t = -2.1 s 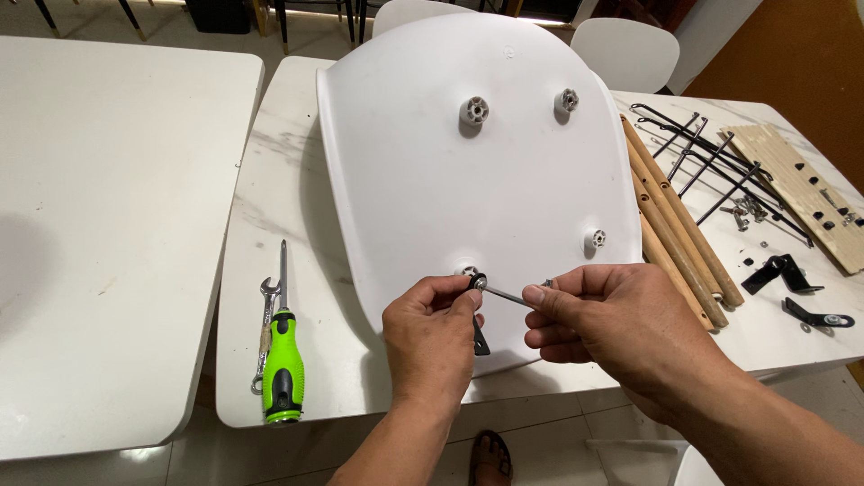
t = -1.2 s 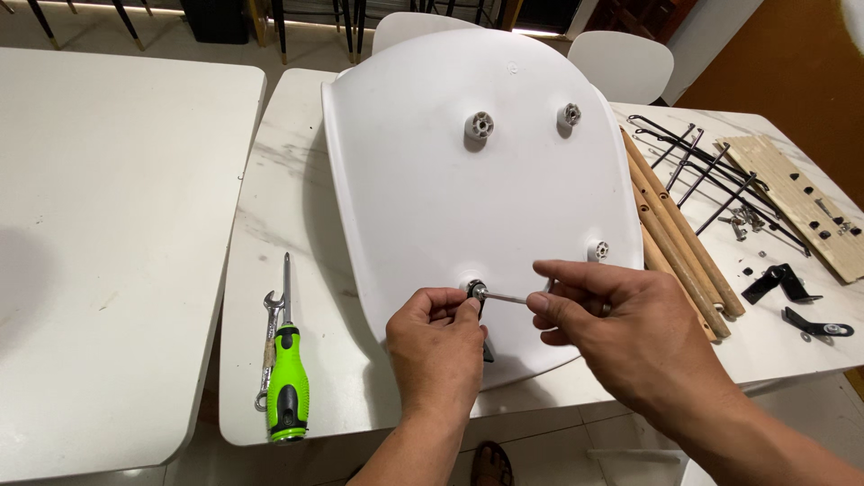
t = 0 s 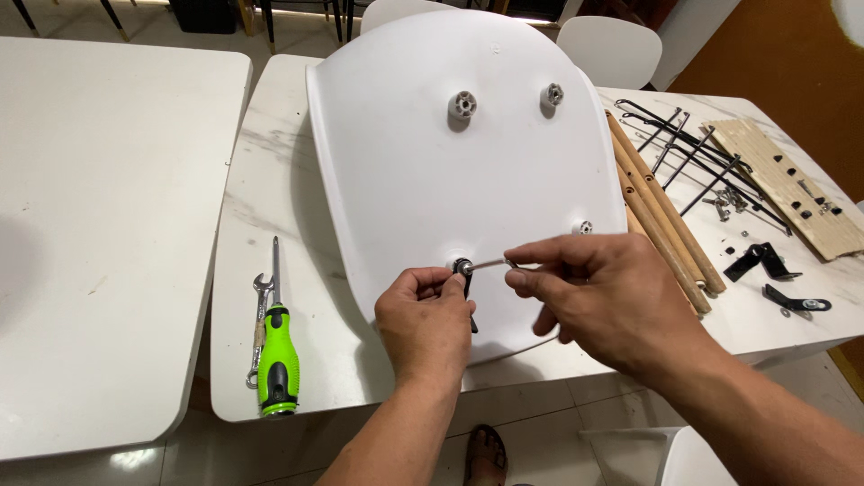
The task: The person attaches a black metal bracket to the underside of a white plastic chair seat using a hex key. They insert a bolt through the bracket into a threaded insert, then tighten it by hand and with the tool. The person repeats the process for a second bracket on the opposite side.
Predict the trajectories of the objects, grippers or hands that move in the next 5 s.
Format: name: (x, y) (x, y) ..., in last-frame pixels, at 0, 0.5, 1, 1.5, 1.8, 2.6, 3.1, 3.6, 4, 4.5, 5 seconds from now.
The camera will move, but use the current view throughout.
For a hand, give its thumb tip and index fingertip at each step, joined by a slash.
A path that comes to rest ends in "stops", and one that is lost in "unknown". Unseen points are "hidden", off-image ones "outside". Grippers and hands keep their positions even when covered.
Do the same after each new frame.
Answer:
silver hex key: (494, 263) (490, 267) (481, 268) (475, 269) (484, 265) (483, 267) (487, 265) (469, 267) (479, 253) (485, 261) (483, 265)
black metal L-bracket: (468, 297) (467, 295) (469, 297) (470, 292) (470, 293) (469, 285) (458, 280) (479, 317) stops
left hand: (457, 273)/(456, 280) (453, 279)/(455, 278) (455, 277)/(454, 275) (456, 281)/(457, 277) (456, 280)/(457, 275) (459, 283)/(465, 266) (462, 285)/(467, 270) (474, 274)/(467, 272) stops
right hand: (520, 282)/(519, 272) (508, 270)/(515, 263) (503, 279)/(494, 261) (486, 281)/(502, 267) (500, 282)/(490, 250) (502, 266)/(514, 251) (499, 255)/(512, 243) (486, 264)/(496, 262) (518, 265)/(493, 230) (514, 254)/(504, 253) (497, 283)/(510, 273)

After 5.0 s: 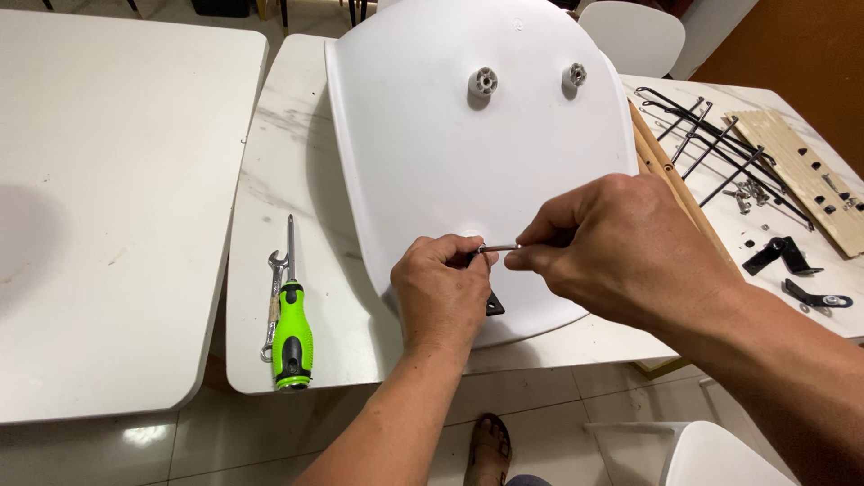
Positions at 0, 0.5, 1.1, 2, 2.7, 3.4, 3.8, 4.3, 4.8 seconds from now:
right hand: (517, 265)/(529, 257) (523, 254)/(524, 253) (519, 259)/(529, 258) (511, 245)/(504, 245) (513, 275)/(523, 250) (513, 272)/(506, 280) (500, 262)/(518, 276) (521, 259)/(514, 250) (510, 275)/(504, 253)

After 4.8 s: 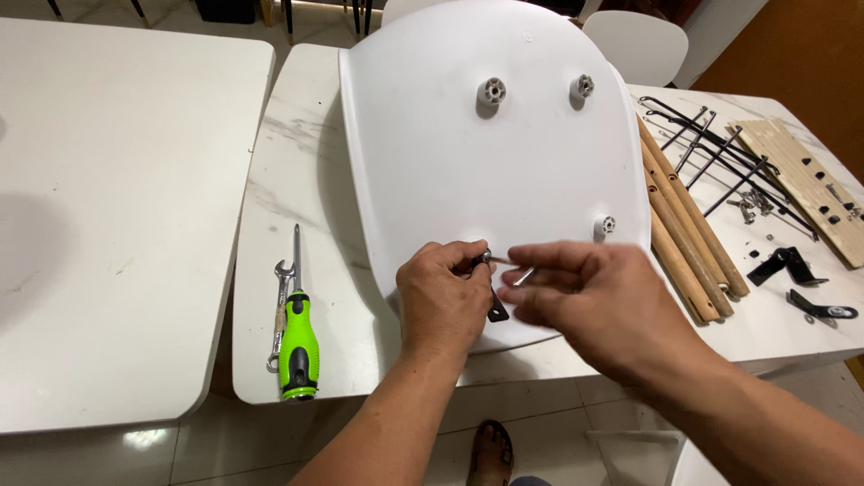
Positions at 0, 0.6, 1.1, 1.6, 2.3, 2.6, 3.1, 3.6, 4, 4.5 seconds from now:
right hand: (516, 283)/(509, 261) (518, 292)/(522, 287) (540, 267)/(532, 254) (514, 266)/(500, 267) (529, 251)/(526, 267) (548, 265)/(539, 265) (528, 262)/(510, 273) (514, 261)/(511, 246) (535, 230)/(528, 247) (510, 275)/(518, 280)

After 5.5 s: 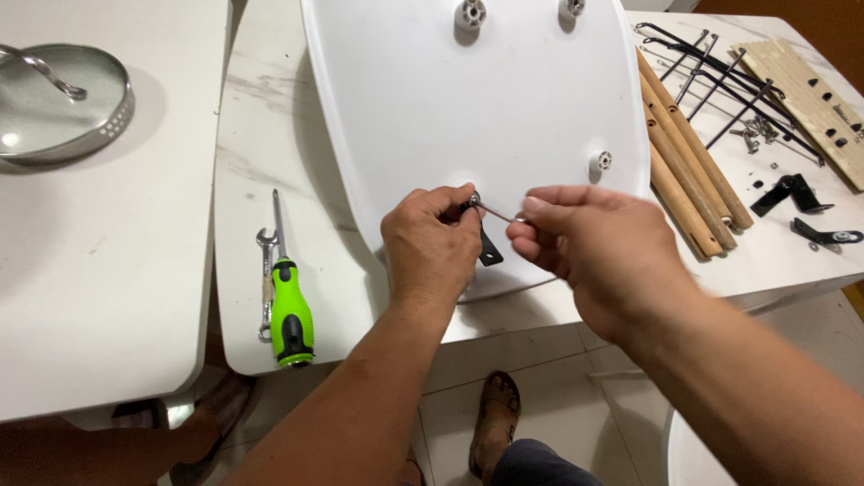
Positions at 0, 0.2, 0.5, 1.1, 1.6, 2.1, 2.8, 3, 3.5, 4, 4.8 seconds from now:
silver hex key: (501, 215) (488, 212) (495, 209) (483, 202) (497, 215) (480, 211) (497, 217) (485, 213) (474, 216) (500, 207) (500, 218)
black metal L-bracket: (487, 246) (489, 245) (489, 246) (490, 249) (488, 246) (470, 208) (483, 248) (483, 245) (464, 205) (483, 242) (475, 230)
right hand: (533, 196)/(523, 200) (507, 224)/(512, 219) (506, 220)/(519, 223) (492, 214)/(500, 230) (503, 233)/(515, 221) (492, 206)/(488, 206) (526, 202)/(513, 208) (495, 225)/(501, 231) (484, 199)/(476, 196) (527, 180)/(512, 200) (501, 195)/(501, 186)

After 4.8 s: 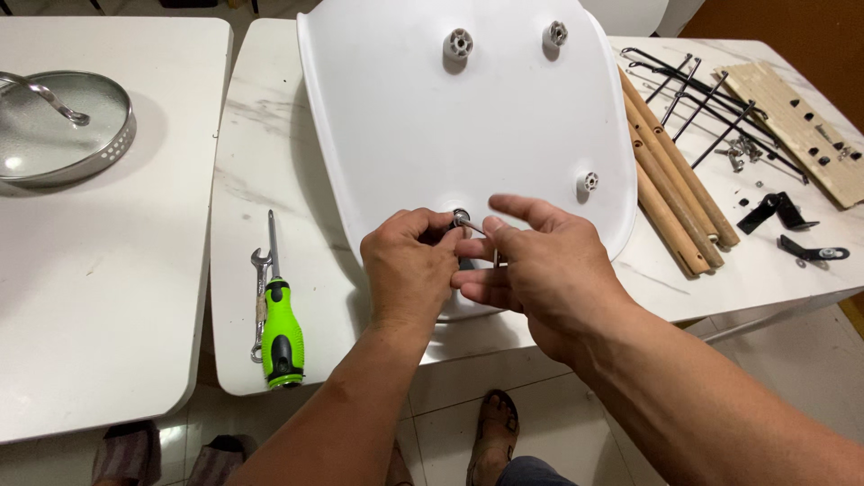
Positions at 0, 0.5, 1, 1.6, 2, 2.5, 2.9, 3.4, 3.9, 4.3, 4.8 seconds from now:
silver hex key: (487, 238) (474, 229) (470, 229) (470, 228) (482, 228) (530, 221) (661, 252) (780, 239) outside hidden hidden
black metal L-bracket: (464, 250) (467, 253) (468, 251) (460, 235) (466, 249) (456, 250) (462, 244) (372, 244) (402, 240) stops
silver bolt: (460, 219) (460, 218) (459, 219) (458, 219) (463, 214) (467, 202) stops
black metal L-bracket: (757, 215) (757, 215) (757, 215) (757, 215) (757, 215) (757, 215) (757, 215) (757, 215) (757, 215) (757, 215) (856, 204)
left hand: (458, 226)/(456, 225) (462, 236)/(456, 241) (466, 240)/(467, 251) (466, 238)/(464, 249) (471, 235)/(473, 255) (441, 246)/(463, 239) (444, 246)/(471, 249) (340, 252)/(348, 263) (318, 252)/(308, 242) (654, 284)/(651, 271) (772, 261)/(761, 264)
right hand: (488, 216)/(488, 207) (481, 222)/(474, 265) (487, 231)/(485, 281) (484, 226)/(482, 221) (495, 225)/(487, 225) (553, 229)/(539, 263) (668, 268)/(648, 289) (786, 253)/(741, 273) outside (810, 257)/(804, 258) (780, 223)/(771, 224)

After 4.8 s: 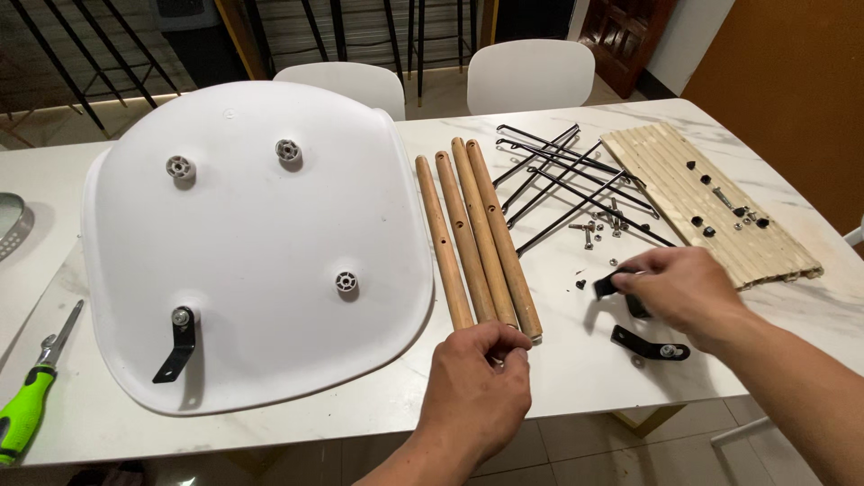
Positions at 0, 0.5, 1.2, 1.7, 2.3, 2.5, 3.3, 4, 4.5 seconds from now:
silver hex key: hidden hidden (593, 320) (756, 315) (708, 319) (719, 317) (778, 341) stops
black metal L-bracket: (610, 283) (577, 271) (533, 329) (607, 324) (650, 295) (646, 290) (668, 296) stops
black L-bracket with bolt: (648, 347) (648, 347) (648, 347) (648, 347) (724, 332) (729, 333) (789, 347) (798, 341) (790, 339)
left hand: (520, 355)/(525, 355) (552, 331)/(553, 343) (509, 331)/(526, 345) (566, 338)/(572, 353) (627, 304)/(610, 314) (620, 302)/(613, 315) (639, 295)/(634, 280) (659, 317)/(647, 240) (644, 305)/(651, 293)
right hand: (622, 286)/(623, 285) (601, 278)/(600, 281) (554, 323)/(558, 306) (729, 323)/(736, 329) (682, 335)/(689, 345) (692, 333)/(696, 338) (739, 352)/(745, 360) (740, 350)/(744, 356) (734, 349)/(737, 356)

